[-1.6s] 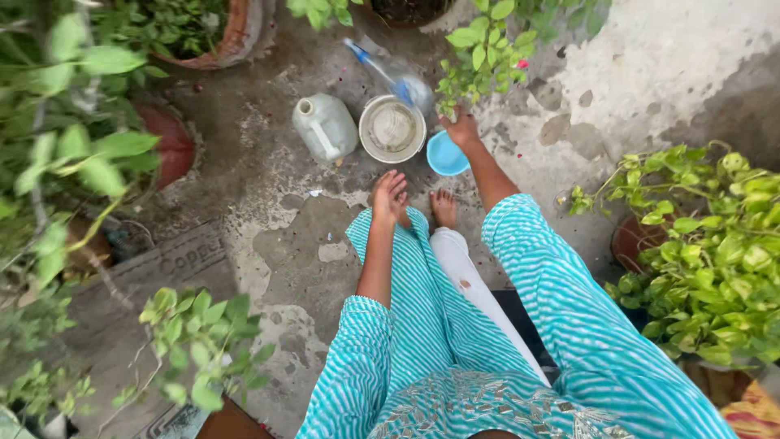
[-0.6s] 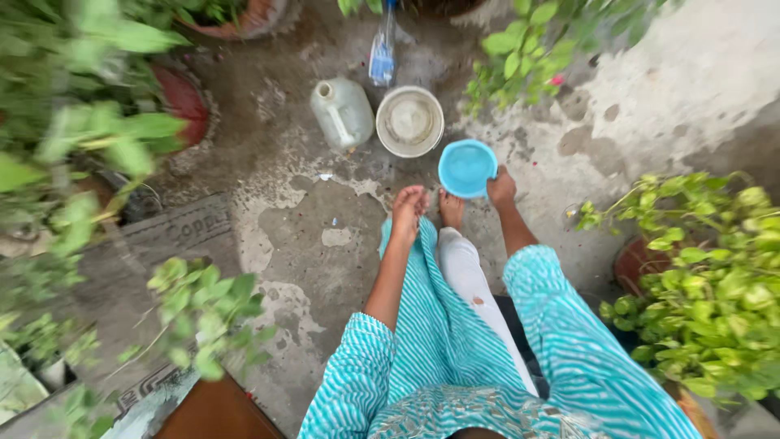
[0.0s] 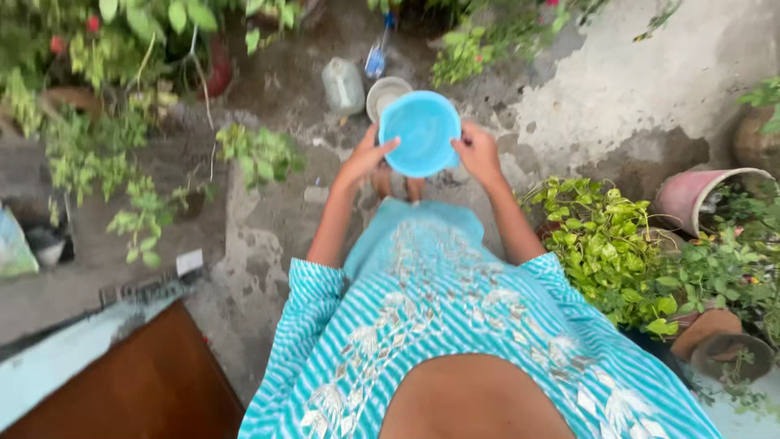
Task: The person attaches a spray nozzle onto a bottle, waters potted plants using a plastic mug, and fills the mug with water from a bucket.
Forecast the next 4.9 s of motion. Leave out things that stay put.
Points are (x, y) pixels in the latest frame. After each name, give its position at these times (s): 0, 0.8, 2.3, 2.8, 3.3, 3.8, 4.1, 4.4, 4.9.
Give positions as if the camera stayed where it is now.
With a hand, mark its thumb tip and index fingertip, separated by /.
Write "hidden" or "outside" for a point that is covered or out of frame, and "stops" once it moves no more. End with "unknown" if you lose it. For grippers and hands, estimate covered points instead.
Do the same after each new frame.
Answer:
blue plastic mug: (419, 133) (306, 168) outside outside outside outside outside outside outside
left hand: (396, 143)/(382, 125) (299, 191)/(288, 174) outside outside outside outside outside outside outside
right hand: (454, 149)/(458, 141) (362, 135)/(355, 108) (37, 3)/outside outside outside outside outside outside outside

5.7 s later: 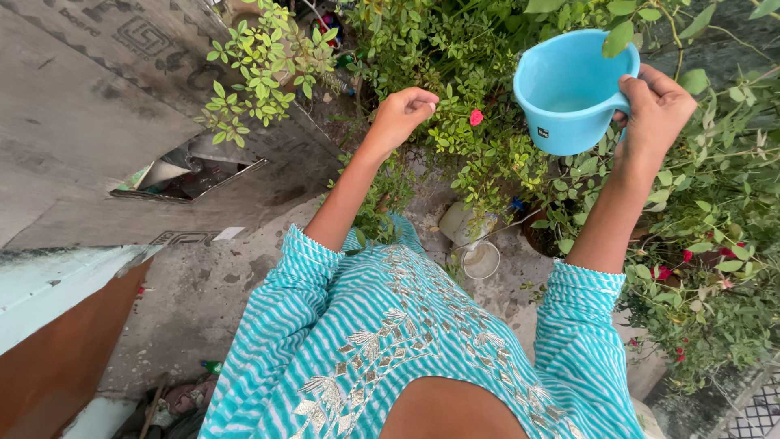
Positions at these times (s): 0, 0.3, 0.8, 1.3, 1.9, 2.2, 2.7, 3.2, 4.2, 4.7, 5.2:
blue plastic mug: (575, 91) (572, 91) (568, 91) (567, 87) (565, 89) (564, 89) (564, 87) (562, 89) (560, 86) (563, 94) (619, 105)
left hand: (433, 107)/(435, 101) (429, 108)/(431, 101) (426, 106)/(428, 100) (432, 105)/(434, 98) (430, 105)/(432, 98) (429, 105)/(431, 98) (428, 105)/(430, 98) (427, 104)/(429, 97) (426, 104)/(429, 97) (428, 96)/(434, 89) (439, 86)/(447, 81)
right hand: (627, 77)/(629, 63) (623, 76)/(625, 63) (621, 75)/(621, 62) (620, 71)/(622, 57) (620, 74)/(619, 60) (619, 72)/(618, 59) (619, 73)/(619, 60) (617, 72)/(619, 60) (616, 70)/(619, 55) (629, 99)/(630, 84) (708, 125)/(710, 101)

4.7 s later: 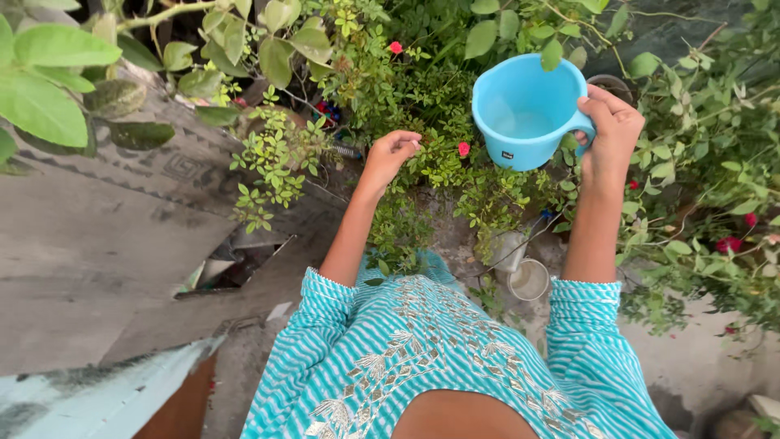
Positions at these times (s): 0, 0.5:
blue plastic mug: (529, 111) (575, 108)
right hand: (587, 99)/(586, 86) (660, 103)/(654, 82)

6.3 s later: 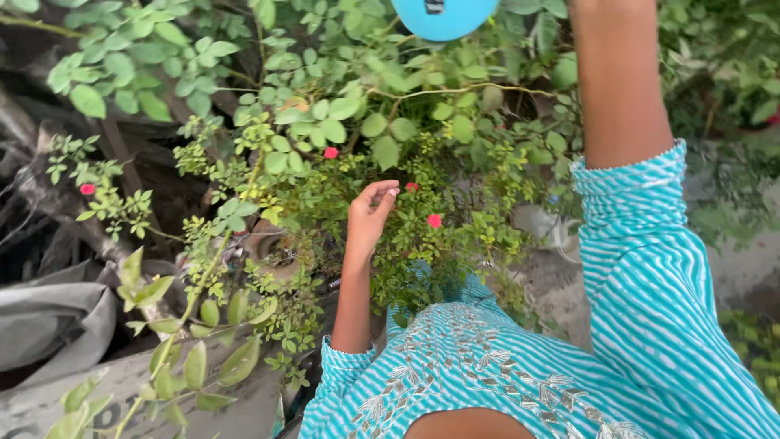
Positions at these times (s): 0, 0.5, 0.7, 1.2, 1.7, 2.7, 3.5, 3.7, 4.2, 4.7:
blue plastic mug: (444, 15) (664, 103) (706, 135) (771, 247) outside outside outside outside outside (772, 45)
left hand: (394, 190)/(396, 183) (427, 206)/(429, 198) (434, 223)/(435, 213) (538, 285)/(530, 262) (596, 334)/(595, 315) (642, 324)/(645, 319) (734, 281)/(716, 263) (739, 228)/(718, 215) (779, 158)/(752, 138) (686, 81)/(669, 74)

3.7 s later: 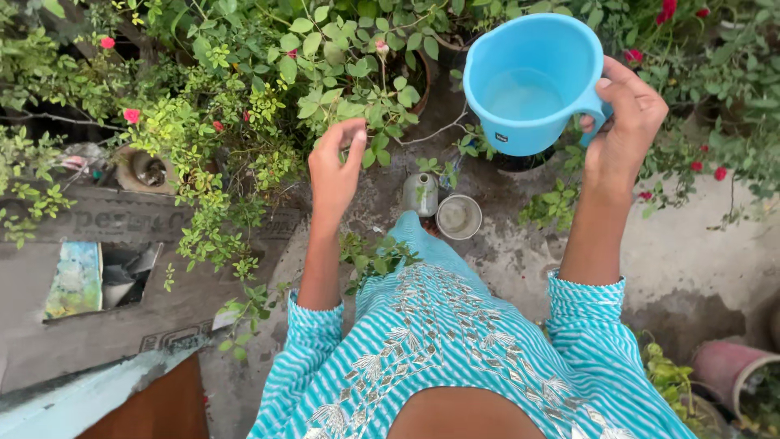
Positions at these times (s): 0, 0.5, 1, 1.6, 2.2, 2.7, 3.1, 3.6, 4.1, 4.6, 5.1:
blue plastic mug: (533, 82) (497, 16) outside outside outside outside outside outside outside outside outside
left hand: (362, 133)/(359, 123) (399, 64)/(390, 45) outside outside outside outside outside outside stops
right hand: (608, 82)/(602, 60) outside outside outside outside outside outside outside outside outside outside

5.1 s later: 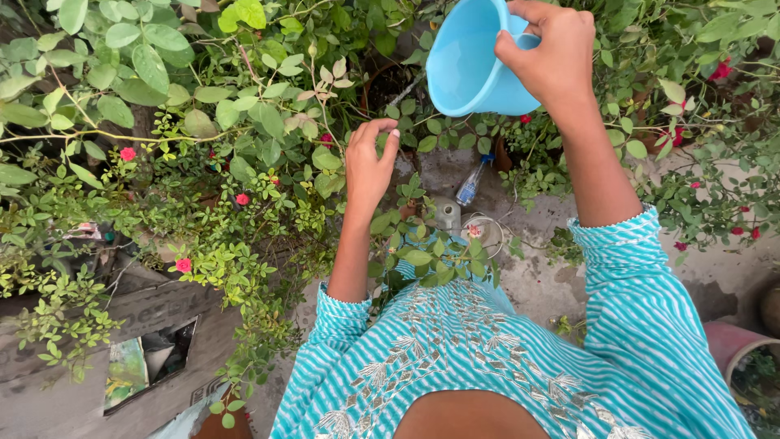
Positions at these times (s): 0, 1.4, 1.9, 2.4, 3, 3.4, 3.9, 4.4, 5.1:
blue plastic mug: (481, 56) (521, 75) (482, 63) (488, 65) (580, 140) (602, 224) (585, 339) (571, 393) (688, 433)
left hand: (394, 133)/(391, 125) (408, 142)/(404, 133) (400, 141)/(397, 133) (401, 143)/(398, 133) (448, 186)/(452, 176) (457, 277)/(457, 265) (508, 367)/(503, 340) (526, 386)/(524, 355) outside/(655, 404)
right hand: (506, 39)/(510, 11) (556, 69)/(561, 35) (507, 52)/(516, 23) (532, 41)/(537, 28) (660, 143)/(662, 111) (693, 235)/(689, 198) (680, 359)/(670, 326) (627, 430)/(623, 396) outside/(723, 436)

